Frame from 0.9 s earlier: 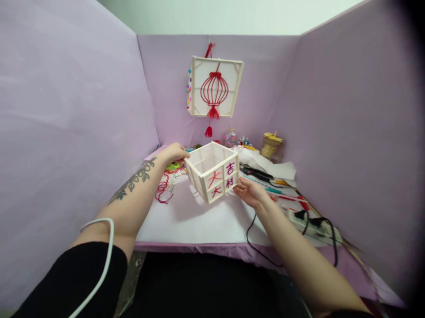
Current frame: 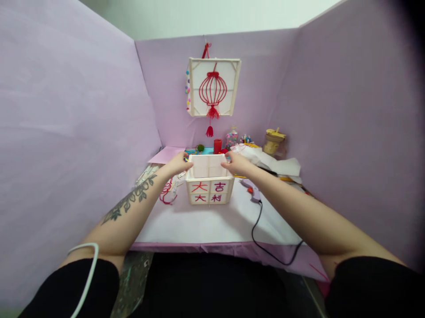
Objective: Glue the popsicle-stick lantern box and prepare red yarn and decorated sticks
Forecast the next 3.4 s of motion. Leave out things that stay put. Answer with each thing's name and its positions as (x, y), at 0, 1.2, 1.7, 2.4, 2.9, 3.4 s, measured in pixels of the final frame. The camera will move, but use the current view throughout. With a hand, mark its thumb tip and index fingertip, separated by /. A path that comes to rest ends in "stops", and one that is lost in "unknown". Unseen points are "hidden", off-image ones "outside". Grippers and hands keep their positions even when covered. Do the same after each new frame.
left hand: (194, 166)/(190, 159) (197, 159)/(197, 155) (194, 154)/(192, 141) (184, 190)/(178, 180) (184, 177)/(185, 173) (181, 180)/(183, 179)
right hand: (224, 164)/(225, 157) (217, 158)/(216, 156) (221, 155)/(219, 154) (230, 171)/(225, 164) (229, 172)/(227, 168) (235, 194)/(236, 188)

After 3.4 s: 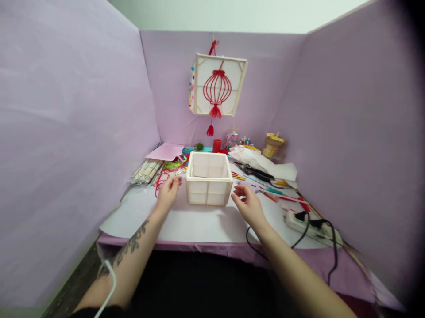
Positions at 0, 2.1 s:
left hand: (178, 178)/(180, 177) (189, 195)/(189, 189)

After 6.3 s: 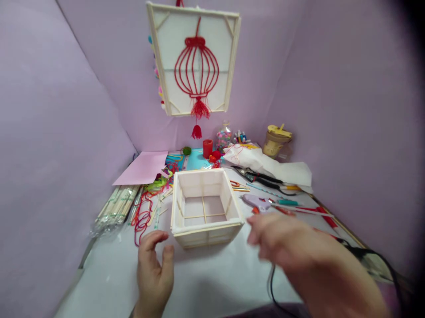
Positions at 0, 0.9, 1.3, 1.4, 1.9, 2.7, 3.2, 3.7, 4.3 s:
popsicle-stick lantern box with Chinese characters: (205, 208) (206, 209) (206, 207) (207, 204) (214, 203) (215, 210) stops
left hand: (167, 243)/(162, 234) (175, 240)/(173, 233) (175, 235)/(174, 229) (176, 230)/(175, 225) (178, 178)/(171, 173) (161, 173)/(166, 177) (156, 172)/(157, 168) (156, 173)/(157, 176) (152, 185)/(155, 178)
right hand: (288, 256)/(260, 237) (239, 237)/(238, 233) (237, 231)/(238, 230) (236, 226)/(239, 227) (232, 168)/(238, 178) (283, 194)/(280, 199) unknown

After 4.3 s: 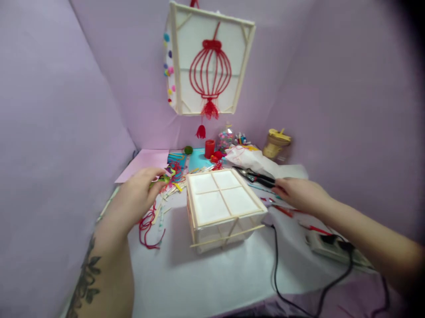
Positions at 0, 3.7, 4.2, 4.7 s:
long strand of red yarn: (148, 221) (158, 224) (152, 222) (153, 254)
left hand: (162, 183)/(163, 176) (150, 211)/(151, 206) (149, 213)/(147, 206) (145, 255)/(147, 234)

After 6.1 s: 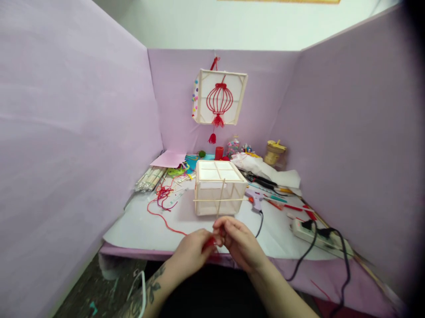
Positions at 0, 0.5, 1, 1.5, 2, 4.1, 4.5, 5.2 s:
long strand of red yarn: (210, 243) (198, 220) (170, 207) (169, 207) (169, 209) (161, 202) (163, 202) (165, 205)
left hand: (217, 248)/(218, 243) (194, 211)/(195, 208) (166, 191)/(166, 194) (201, 237)/(200, 211) (174, 171)/(173, 174) (147, 188)/(152, 187) (149, 199)/(158, 188) (143, 185)/(146, 186)
right hand: (227, 222)/(217, 227) (207, 223)/(207, 219) (312, 217)/(309, 221) (237, 232)/(236, 236) (219, 234)/(214, 231) unknown

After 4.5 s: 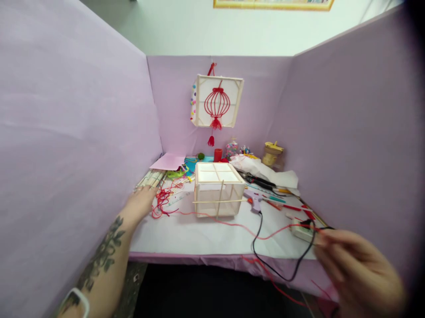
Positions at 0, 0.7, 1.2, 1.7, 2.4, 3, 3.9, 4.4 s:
left hand: (149, 200)/(158, 189) (144, 186)/(146, 187) (192, 216)/(196, 206) (187, 207)/(186, 212) (214, 224)/(213, 229) (211, 226)/(212, 231) (213, 217)/(209, 223) unknown
right hand: (306, 244)/(307, 235) (256, 235)/(249, 235) (226, 233)/(228, 243) (232, 230)/(233, 237) (238, 217)/(231, 213) (238, 223)/(241, 230) (260, 197)/(257, 197) (237, 174)/(238, 173)

